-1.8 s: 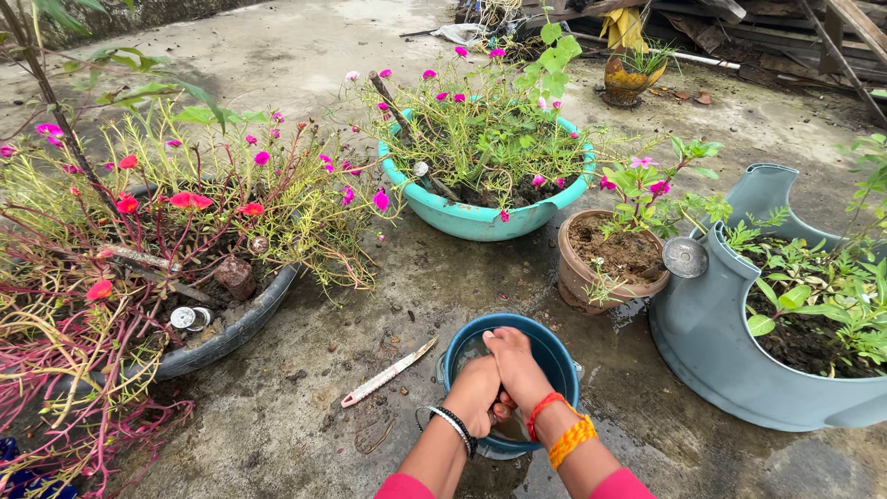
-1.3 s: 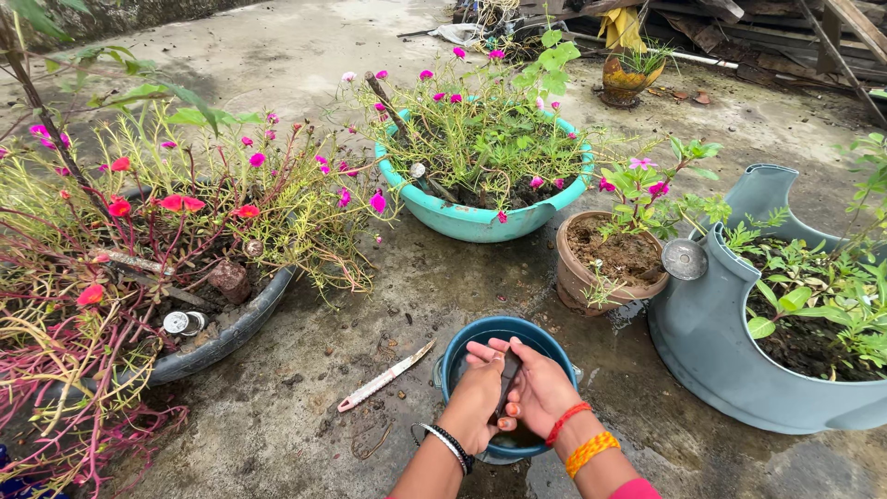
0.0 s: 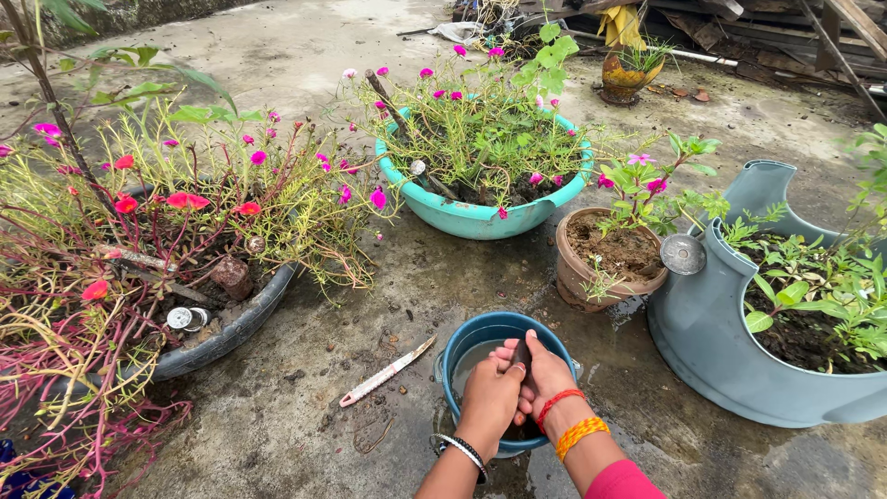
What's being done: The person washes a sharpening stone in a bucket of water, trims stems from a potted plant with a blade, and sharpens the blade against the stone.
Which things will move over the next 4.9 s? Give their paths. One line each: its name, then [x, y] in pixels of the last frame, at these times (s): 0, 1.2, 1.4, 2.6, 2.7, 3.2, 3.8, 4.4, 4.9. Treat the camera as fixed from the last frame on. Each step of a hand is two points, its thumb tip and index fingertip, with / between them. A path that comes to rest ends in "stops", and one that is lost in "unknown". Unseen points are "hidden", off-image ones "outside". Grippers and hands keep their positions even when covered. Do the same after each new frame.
dark flat sharpening stone: [521, 356] [506, 372] [501, 364] [467, 359] [464, 359] [512, 370] [492, 401] [499, 398] [505, 395]
left hand: [520, 364]/[523, 378] [504, 374]/[510, 366] [484, 357]/[493, 360] [470, 346]/[465, 357] [477, 352]/[477, 355] [503, 357]/[500, 359] [494, 377]/[501, 370] [491, 343]/[507, 354] [513, 360]/[517, 381]
right hand: [532, 336]/[512, 348] [510, 337]/[505, 350] [527, 327]/[514, 346] [465, 343]/[460, 353] [470, 335]/[458, 353] [518, 347]/[503, 346] [518, 356]/[505, 362] [472, 350]/[471, 352] [509, 347]/[497, 358]

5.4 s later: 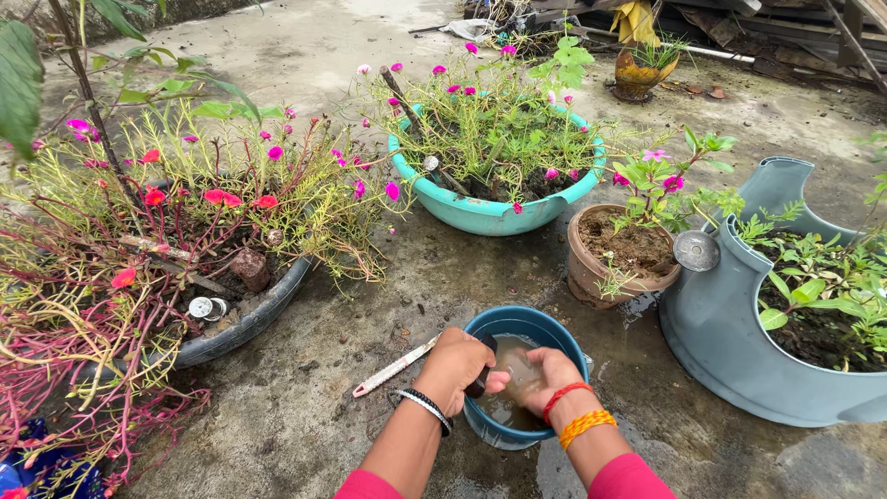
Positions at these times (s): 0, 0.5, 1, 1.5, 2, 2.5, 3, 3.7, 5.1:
dark flat sharpening stone: [481, 366] [490, 358] [499, 350] [491, 350] [474, 327] [487, 292] [492, 259] [475, 261] [514, 338]
left hand: [492, 356]/[488, 354] [485, 326]/[503, 336] [507, 332]/[504, 337] [490, 333]/[489, 338] [491, 346]/[490, 338] [493, 274]/[472, 276] [486, 243]/[481, 229] [471, 237]/[466, 242] [483, 299]/[491, 286]
right hand: [526, 346]/[517, 346] [473, 336]/[478, 353] [499, 335]/[487, 329] [514, 339]/[505, 351] [486, 307]/[475, 320] [488, 321]/[481, 282] [506, 310]/[528, 308] [500, 283]/[487, 233] [516, 335]/[506, 364]

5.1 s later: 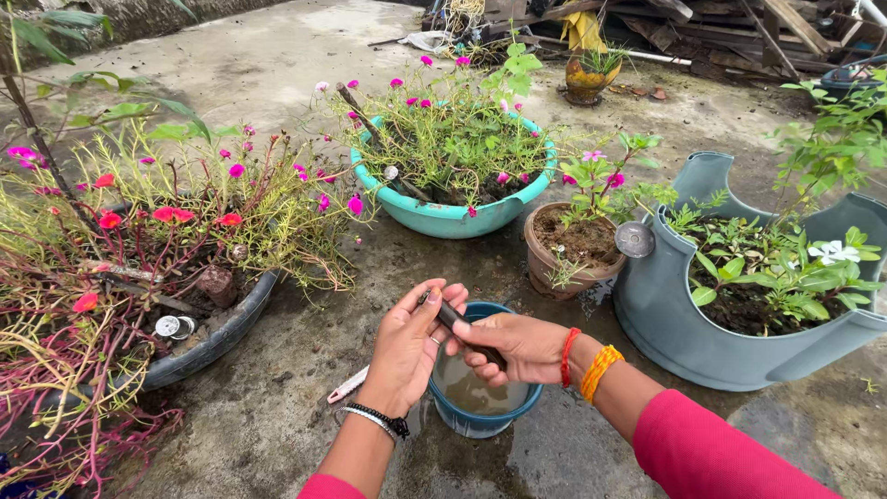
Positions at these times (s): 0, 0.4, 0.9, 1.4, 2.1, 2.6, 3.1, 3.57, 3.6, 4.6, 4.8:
dark flat sharpening stone: [464, 330] [450, 340] [437, 360] [444, 358] [455, 356] [456, 357] [350, 358] [89, 487] [77, 493] outside outside
left hand: [433, 295]/[442, 283] [418, 314]/[422, 310] [452, 355]/[441, 339] [441, 351]/[436, 345] [466, 337]/[453, 312] [463, 326]/[452, 300] [343, 337]/[338, 310] [111, 457]/[104, 433] [99, 464]/[92, 440] outside outside
right hand: [466, 327]/[459, 355] [476, 333]/[471, 357] [477, 347]/[471, 350] [441, 304]/[432, 321] [500, 322]/[480, 321] [518, 325]/[494, 323] [389, 365]/[378, 330] [165, 484]/[173, 457] [151, 492]/[159, 464] outside/[170, 493] outside/[174, 493]

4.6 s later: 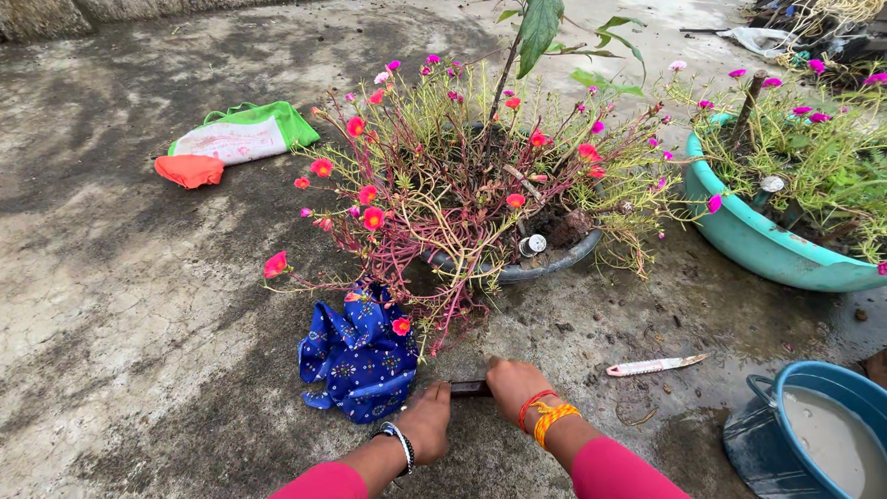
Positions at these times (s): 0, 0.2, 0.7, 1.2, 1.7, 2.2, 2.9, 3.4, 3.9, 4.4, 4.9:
dark flat chisel with flared tip: hidden hidden hidden hidden hidden hidden outside outside outside outside [618, 454]
left hand: [434, 433]/[440, 382] [437, 429]/[439, 376] [428, 437]/[432, 375] [416, 412]/[414, 378] [504, 398]/[492, 358] outside outside outside outside outside [587, 462]/[586, 447]
right hand: [503, 384]/[499, 377] [504, 392]/[501, 379] [496, 386]/[492, 380] [486, 381]/[474, 369] [518, 399]/[520, 368] outside outside outside outside outside [641, 464]/[630, 444]

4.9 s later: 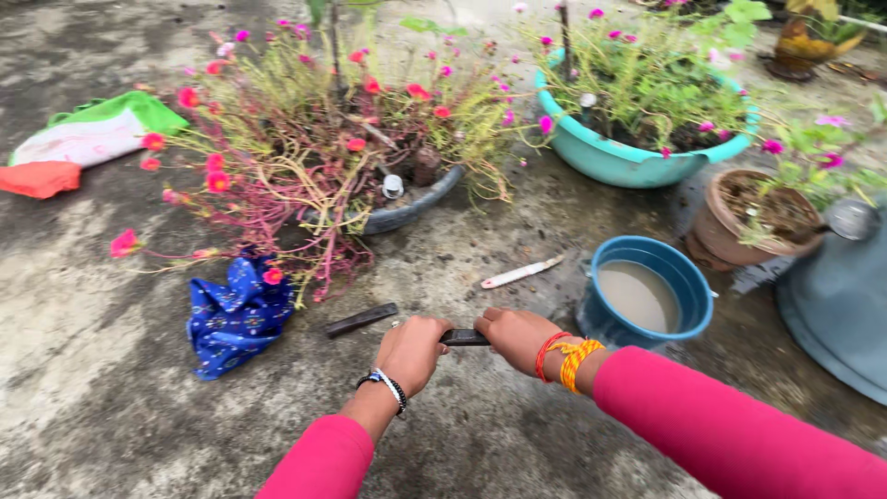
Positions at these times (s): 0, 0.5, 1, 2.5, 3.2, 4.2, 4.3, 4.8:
dark flat chisel with flared tip: [464, 337] [389, 320] [366, 324] [374, 321] stops
left hand: [447, 351]/[447, 341] [364, 326]/[360, 307] [339, 328]/[333, 311] [461, 299]/[463, 278] [610, 282]/[610, 257] [697, 253]/[701, 232] [712, 258]/[724, 234] [655, 230]/[675, 204]
right hand: [494, 347]/[485, 335] [416, 313]/[410, 315] [383, 312]/[377, 312] [522, 313]/[487, 282] [666, 309]/[655, 267] [727, 283]/[719, 256] [763, 266]/[754, 255] [713, 240]/[711, 234]

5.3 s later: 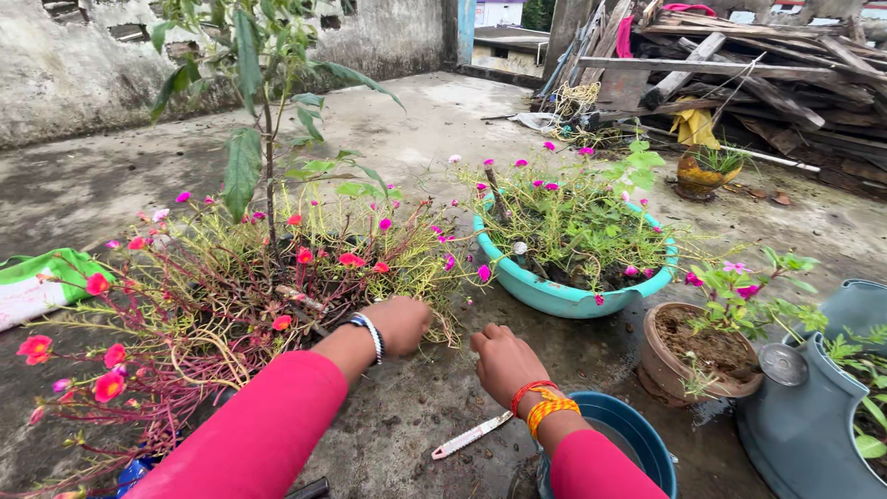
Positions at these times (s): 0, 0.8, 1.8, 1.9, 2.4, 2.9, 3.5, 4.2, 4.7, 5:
rusty soil-covered blade tool: hidden hidden [347, 320] [350, 319] [364, 326] [457, 347] [480, 352] [445, 401] [420, 411] [409, 422]
left hand: [421, 331]/[418, 333] [349, 323]/[347, 305] [335, 332]/[335, 319] [335, 332]/[334, 319] [336, 331]/[343, 320] [440, 341]/[436, 353] [476, 325]/[470, 357] [451, 392]/[446, 395] [418, 426]/[406, 409] [406, 444]/[397, 426]
right hand: [483, 362]/[479, 350] [370, 325]/[350, 298] [363, 326]/[347, 316] [370, 329]/[361, 317] [384, 318]/[393, 314] [478, 319]/[483, 331] [488, 333]/[495, 347] [447, 404]/[439, 410] [463, 408]/[460, 400] [459, 419]/[451, 412]

